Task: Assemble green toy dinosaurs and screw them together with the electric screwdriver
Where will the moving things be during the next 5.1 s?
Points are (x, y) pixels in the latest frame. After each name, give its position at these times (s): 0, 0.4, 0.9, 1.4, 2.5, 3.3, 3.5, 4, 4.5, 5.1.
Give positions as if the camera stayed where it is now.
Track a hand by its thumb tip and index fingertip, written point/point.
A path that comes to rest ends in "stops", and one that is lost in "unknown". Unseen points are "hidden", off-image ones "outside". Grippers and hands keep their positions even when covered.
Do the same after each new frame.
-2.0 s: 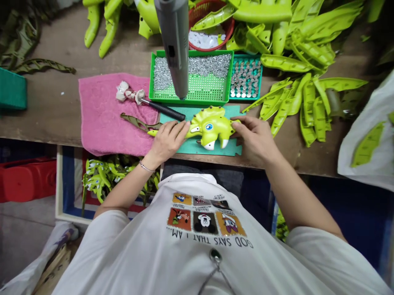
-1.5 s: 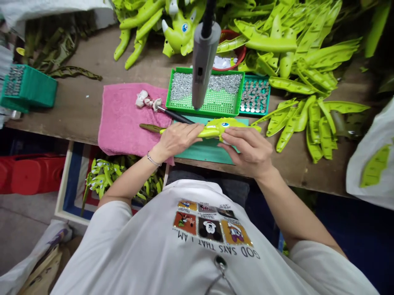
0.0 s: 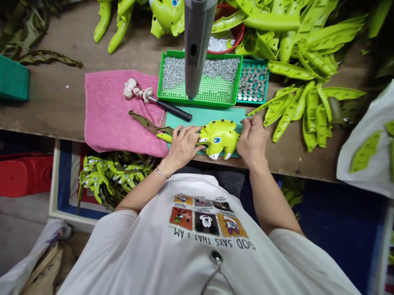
green toy dinosaur head with long horn: (215, 139) (214, 140) (209, 133) (208, 135) (206, 137) (180, 131) (176, 131) (183, 131) (182, 130) (168, 132)
dark olive tail strip: hidden hidden outside (353, 19) (344, 102) (277, 143) (255, 139) (283, 132) (250, 137) (237, 139)
left hand: (203, 145)/(200, 139) (205, 142)/(201, 136) (212, 154)/(204, 113) (211, 159)/(215, 119) (207, 152)/(213, 130) (186, 147)/(182, 131) (182, 144)/(179, 132) (194, 145)/(187, 130) (192, 144)/(186, 130) (194, 147)/(183, 136)
right hand: (245, 120)/(241, 122) (241, 119)/(238, 122) outside outside/(332, 26) (242, 138)/(234, 135) (243, 137)/(241, 132) (343, 104)/(343, 94) (324, 99)/(350, 73) (212, 149)/(222, 137) (208, 149)/(204, 141)

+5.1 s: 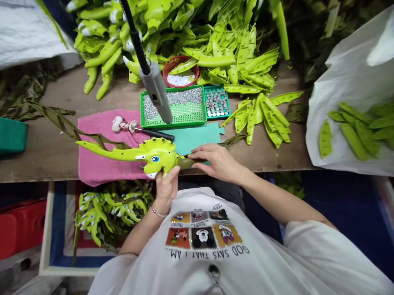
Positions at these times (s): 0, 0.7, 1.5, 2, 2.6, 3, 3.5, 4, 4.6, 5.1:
green toy dinosaur head with long horn: (156, 156) (158, 155) (148, 152) (151, 149) (147, 151) (148, 151) (150, 151) (153, 152) (152, 150) (148, 150)
dark olive tail strip: (215, 151) (218, 156) (204, 154) (210, 150) (221, 141) (220, 143) (224, 142) (223, 142) (218, 147) (202, 158)
green tail half shell with inner posts: (235, 113) (235, 113) (235, 113) (236, 113) (224, 133) (212, 146) (214, 148) (214, 148) (211, 157) (211, 157)
smooth green tail half shell: (241, 119) (241, 119) (241, 119) (241, 119) (241, 119) (241, 119) (241, 119) (241, 119) (243, 113) (226, 131)
left hand: (180, 165)/(171, 156) (174, 164)/(172, 159) (170, 166)/(174, 164) (186, 161)/(189, 147) (190, 160)/(187, 144) (195, 166)/(190, 142) (196, 168)/(194, 139) (190, 161)/(195, 144) (194, 164)/(191, 157) (197, 149)/(196, 158)
right hand: (194, 164)/(188, 157) (191, 166)/(181, 160) (176, 167)/(177, 160) (232, 117)/(223, 116) (218, 136)/(225, 135) (199, 161)/(202, 143) (196, 164)/(203, 145) (215, 147)/(216, 142) (242, 109)/(249, 102) (227, 135)/(221, 117)

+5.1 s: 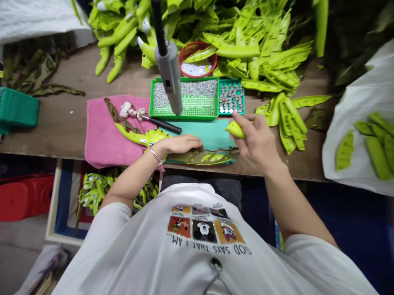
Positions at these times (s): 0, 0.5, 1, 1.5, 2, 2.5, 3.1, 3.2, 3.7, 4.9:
green toy dinosaur head with long horn: (153, 139) (153, 139) (153, 140) (152, 138) (155, 139) (149, 134) (158, 145) (158, 147) (182, 149) (193, 146)
dark olive tail strip: (206, 154) (217, 150) (218, 148) (221, 138) (219, 136) (220, 136) (222, 142) (219, 143) (237, 144) (256, 132)
smooth green tail half shell: (236, 129) (203, 158) (204, 155) (212, 147) (208, 146) (228, 140) (226, 146) (224, 146) (235, 146) (253, 140)
left hand: (202, 145)/(200, 153) (195, 151)/(195, 157) (199, 148)/(188, 155) (199, 156)/(194, 152) (197, 159)/(199, 144) (187, 148)/(202, 122) (183, 162)/(191, 142) (177, 164)/(175, 137) (188, 171)/(185, 140) (188, 127)/(192, 122)
right hand: (236, 133)/(234, 113) (201, 162)/(200, 152) (201, 159)/(199, 150) (232, 142)/(242, 136) (227, 139)/(228, 145) (196, 149)/(190, 143) (200, 158)/(191, 156) (200, 158)/(192, 154) (225, 135)/(218, 128) (196, 127)/(194, 126)

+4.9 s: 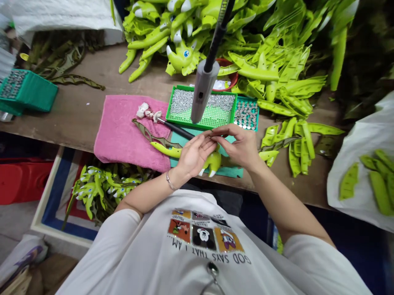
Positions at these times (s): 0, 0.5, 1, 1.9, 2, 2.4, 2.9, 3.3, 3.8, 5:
dark olive tail strip: (271, 147) (271, 147) (271, 147) (271, 147) (271, 147) (271, 147) (271, 147) (263, 150) (267, 150) (264, 153)
gray electric screwdriver: (203, 90) (203, 90) (203, 90) (203, 90) (203, 90) (203, 90) (203, 90) (203, 90) (203, 90) (202, 82)
left hand: (204, 135)/(211, 132) (203, 146)/(211, 142) (196, 154)/(203, 152) (175, 160)/(185, 157) (174, 160)/(183, 156) (180, 162)/(186, 158) (177, 167)/(178, 159) (175, 161)/(167, 147) (175, 152)/(172, 143) (173, 149)/(161, 146)
right hand: (214, 138)/(212, 136) (217, 149)/(216, 140) (220, 150)/(224, 144) (197, 155)/(196, 155) (195, 154)/(194, 154) (192, 164)/(192, 162) (203, 173)/(202, 175) (202, 173)/(200, 174) (219, 158)/(224, 153) (182, 104)/(190, 90)

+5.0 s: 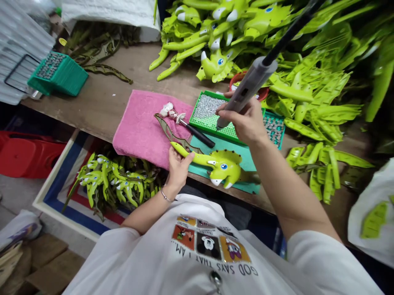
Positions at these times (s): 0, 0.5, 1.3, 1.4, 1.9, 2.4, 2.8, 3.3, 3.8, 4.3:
green toy dinosaur head with long horn: (223, 166) (222, 166) (218, 164) (217, 164) (213, 166) (212, 165) (213, 163) (215, 165) (217, 164) (218, 163)
dark olive tail strip: (283, 172) (289, 169) (286, 168) (285, 169) (281, 169) (282, 171) (274, 170) (276, 170) stops
smooth green tail half shell: hidden hidden (280, 175) (278, 175) (268, 175) (267, 179) (261, 177) (263, 177) (265, 178) (270, 178)
gray electric screwdriver: (247, 90) (249, 98) (240, 98) (231, 100) (173, 115) (182, 115) (215, 140) (211, 140) (240, 154) (267, 156)
left hand: (194, 152)/(180, 146) (198, 153)/(183, 151) (192, 151)/(177, 146) (193, 151)/(178, 146) (192, 150)/(178, 143) (191, 149)/(178, 146) stops
right hand: (215, 109)/(224, 96) (218, 105)/(225, 102) (201, 110)/(201, 111) (195, 113)/(196, 112) (152, 131)/(160, 127) (160, 132)/(168, 128) (191, 146)/(196, 137) (188, 150)/(193, 140) (208, 155)/(215, 146) (226, 151)/(233, 141)

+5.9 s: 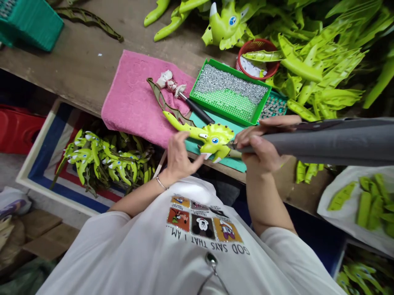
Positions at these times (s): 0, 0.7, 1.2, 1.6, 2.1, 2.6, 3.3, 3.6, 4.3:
green toy dinosaur head with long horn: (215, 140) (211, 138) (206, 139) (203, 135) (196, 129) (195, 130) (195, 130) (194, 128) (184, 126)
dark olive tail strip: (237, 153) (241, 153) (243, 153) (247, 145) (237, 142) (237, 141) (220, 142) (212, 142) (236, 138)
smooth green tail half shell: hidden hidden (252, 158) (251, 151) (243, 147) (245, 147) hidden hidden (237, 144)
gray electric screwdriver: (326, 143) (358, 121) (382, 105) (318, 87) (313, 84) (352, 86) (262, 142) (282, 128) (326, 94)
left hand: (205, 153)/(188, 132) (207, 152)/(205, 150) (201, 153)/(198, 146) (208, 157)/(207, 127) (203, 148)/(211, 116) (209, 148)/(212, 118) (211, 143)/(212, 118) (205, 144)/(210, 117) (221, 152)/(221, 128)

